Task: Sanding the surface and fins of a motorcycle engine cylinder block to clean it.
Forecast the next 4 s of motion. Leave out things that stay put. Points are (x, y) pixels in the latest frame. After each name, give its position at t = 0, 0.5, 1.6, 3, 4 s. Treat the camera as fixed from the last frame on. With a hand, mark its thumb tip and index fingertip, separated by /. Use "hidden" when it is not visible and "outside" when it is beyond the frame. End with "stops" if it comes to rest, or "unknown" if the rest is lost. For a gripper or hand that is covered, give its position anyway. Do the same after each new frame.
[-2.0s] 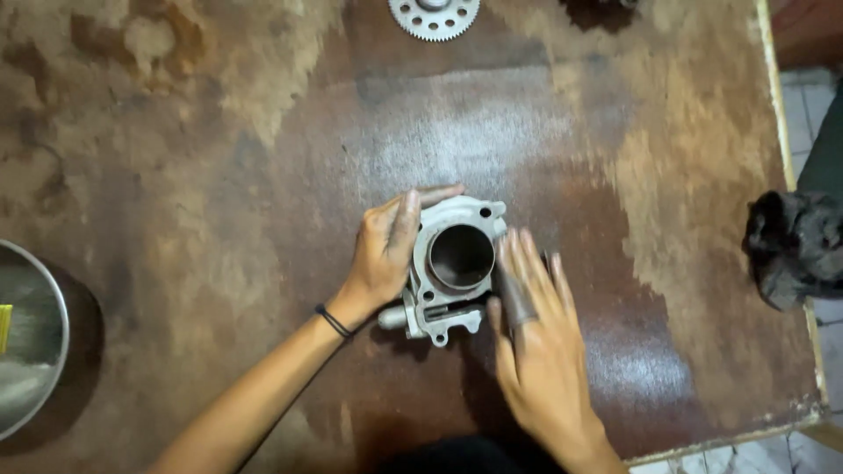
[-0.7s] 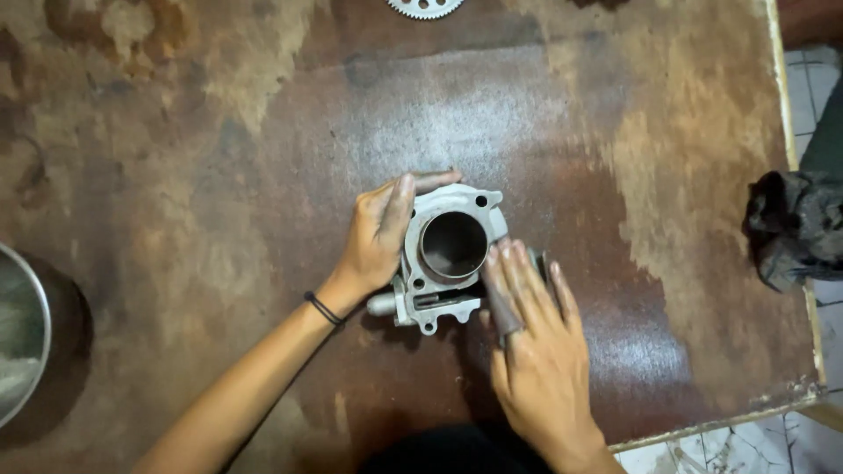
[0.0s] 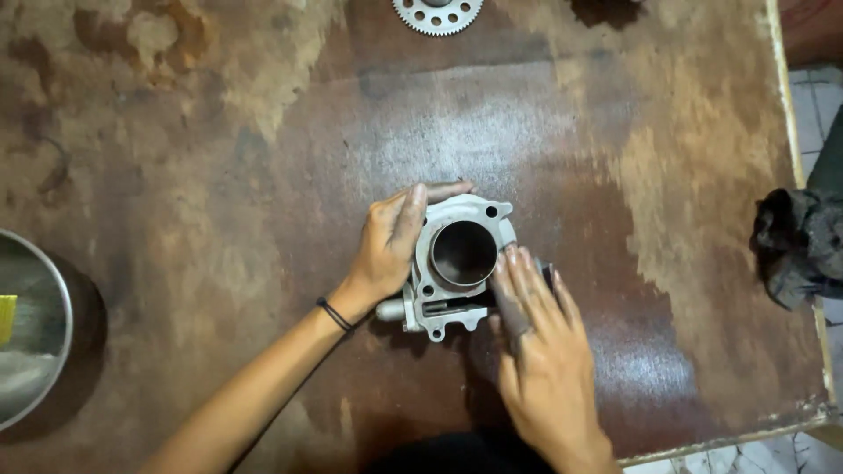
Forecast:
folded dark sandpaper: (511, 300) (519, 303) (464, 278) (472, 286) (476, 268)
right hand: (505, 323)/(500, 258) (523, 338)/(501, 255) (447, 312)/(522, 318) (464, 339)/(528, 316) (452, 300)/(487, 279)

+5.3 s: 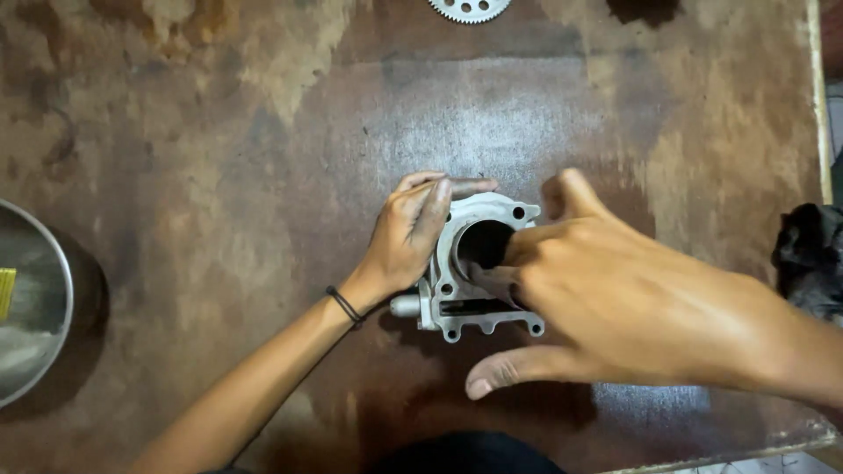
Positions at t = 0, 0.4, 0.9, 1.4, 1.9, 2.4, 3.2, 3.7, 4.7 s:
folded dark sandpaper: (490, 279) (485, 270) (484, 273) (475, 264) (480, 274) (476, 271) (484, 287) (479, 273) (490, 287)
right hand: (504, 394)/(617, 346) (482, 372)/(585, 330) (481, 387)/(588, 331) (451, 371)/(532, 302) (447, 397)/(499, 269) (467, 379)/(571, 320) (459, 410)/(493, 263) (443, 358)/(494, 262) (462, 393)/(504, 267)

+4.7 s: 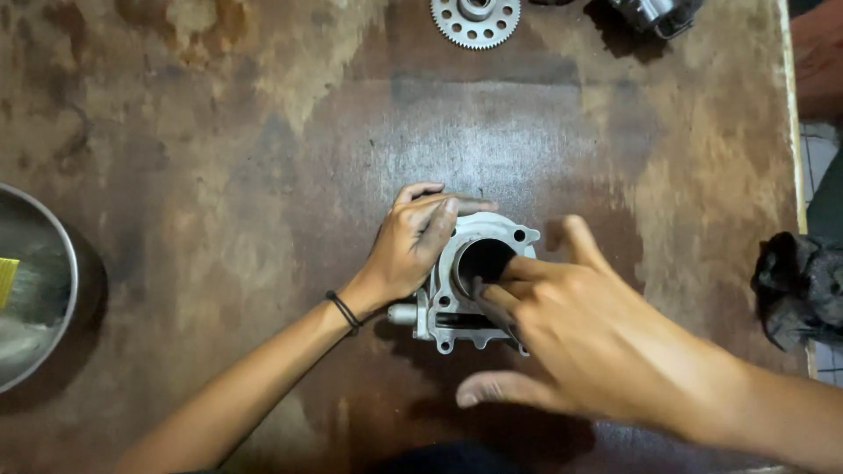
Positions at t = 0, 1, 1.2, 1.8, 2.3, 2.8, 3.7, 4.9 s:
folded dark sandpaper: (493, 303) (502, 313) (494, 312) (516, 267) (489, 302) (456, 290) (469, 310) (482, 321)
left hand: (458, 207)/(488, 210) (460, 205)/(489, 208) (457, 204)/(487, 210) (457, 208)/(475, 210) (456, 206)/(489, 210) (457, 206)/(486, 206) (457, 207)/(489, 207) (406, 279)/(401, 227)
right hand: (466, 403)/(505, 286) (478, 372)/(499, 293) (486, 333)/(478, 273) (498, 282)/(501, 215) (474, 320)/(477, 252) (414, 323)/(460, 237) (448, 328)/(457, 256) (482, 346)/(457, 283)

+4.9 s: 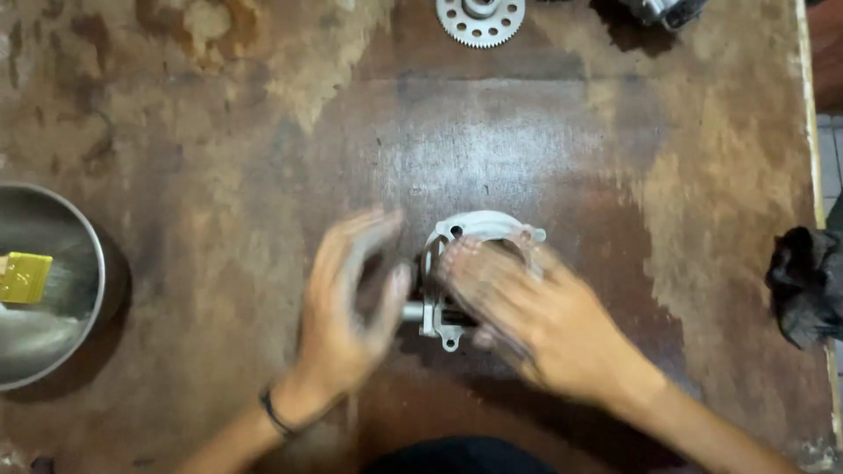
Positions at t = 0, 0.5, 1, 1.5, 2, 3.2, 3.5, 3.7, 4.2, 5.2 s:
silver finned engine cylinder block: (481, 275) (481, 275) (467, 287) (472, 287) (467, 286) (477, 277) (479, 277) (485, 278) stops
folded dark sandpaper: (477, 309) (471, 342) (472, 339) (470, 338) (462, 356) (441, 353) (442, 358) (460, 362) (457, 375) (490, 364)
left hand: (401, 271)/(394, 220) (468, 399)/(473, 374) (450, 369)/(453, 359) (453, 357)/(395, 308) (446, 358)/(395, 318) (461, 368)/(405, 317) (452, 360)/(415, 312) (449, 361)/(415, 308) (455, 359)/(419, 307) (460, 360)/(419, 307)
right hand: (478, 334)/(451, 274) (477, 354)/(428, 314) (478, 346)/(432, 311) (475, 331)/(431, 309) (463, 366)/(416, 329) (444, 383)/(431, 317) (453, 380)/(423, 319) (464, 391)/(438, 326) (459, 418)/(456, 355) (486, 395)/(494, 342)

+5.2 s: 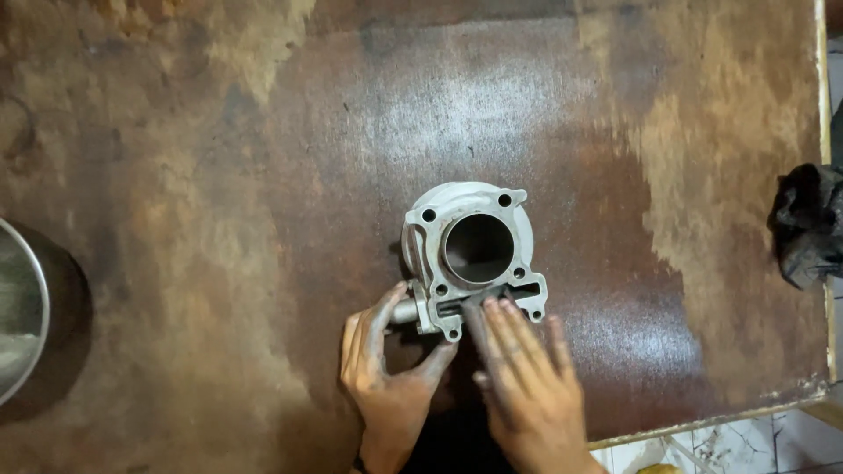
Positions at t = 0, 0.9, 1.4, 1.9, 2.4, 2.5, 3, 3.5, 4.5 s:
silver finned engine cylinder block: (474, 258) (470, 258) (472, 260) (468, 265) (477, 274) (477, 274) (471, 261) (457, 256) (421, 270)
folded dark sandpaper: (482, 340) (520, 312) (514, 299) (514, 273) (554, 300) (557, 300) (551, 305) (534, 315) (475, 325)
left hand: (449, 337)/(402, 287) (451, 335)/(402, 290) (460, 339)/(397, 291) (448, 342)/(395, 290) (462, 334)/(385, 273) (460, 332)/(353, 250) (487, 309)/(459, 190) (480, 311)/(419, 204) (431, 340)/(407, 235)
right hand: (478, 371)/(486, 317) (494, 331)/(529, 265) (455, 344)/(534, 249) (448, 323)/(535, 221) (542, 354)/(534, 241) (544, 318)/(538, 252) (558, 325)/(544, 307) (523, 327)/(523, 259) (439, 399)/(474, 271)

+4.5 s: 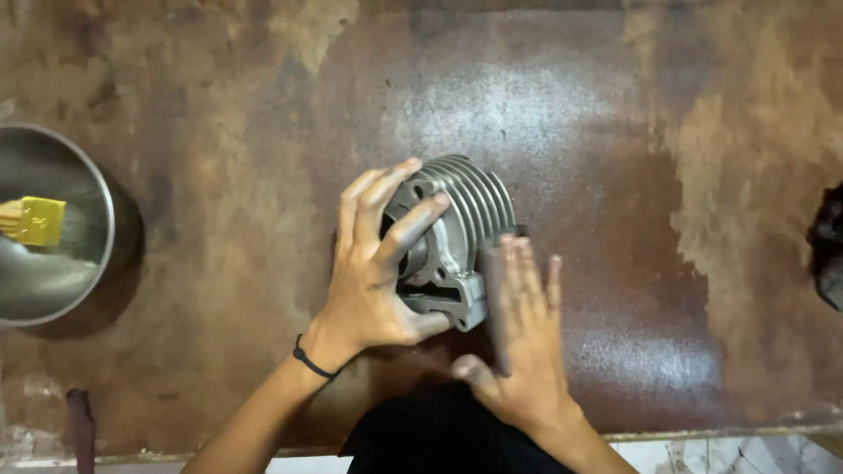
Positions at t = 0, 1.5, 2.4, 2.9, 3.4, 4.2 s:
folded dark sandpaper: (495, 300) (438, 329) (424, 274) (408, 294) (414, 297) (430, 303)
left hand: (451, 309)/(441, 202) (454, 301)/(415, 202) (457, 299)/(418, 200) (434, 314)/(417, 200) (446, 293)/(423, 209) (444, 279)/(370, 195)
right hand: (453, 364)/(500, 250) (454, 378)/(425, 322) (467, 294)/(409, 238) (420, 330)/(417, 255) (420, 332)/(422, 255) (370, 379)/(438, 247)

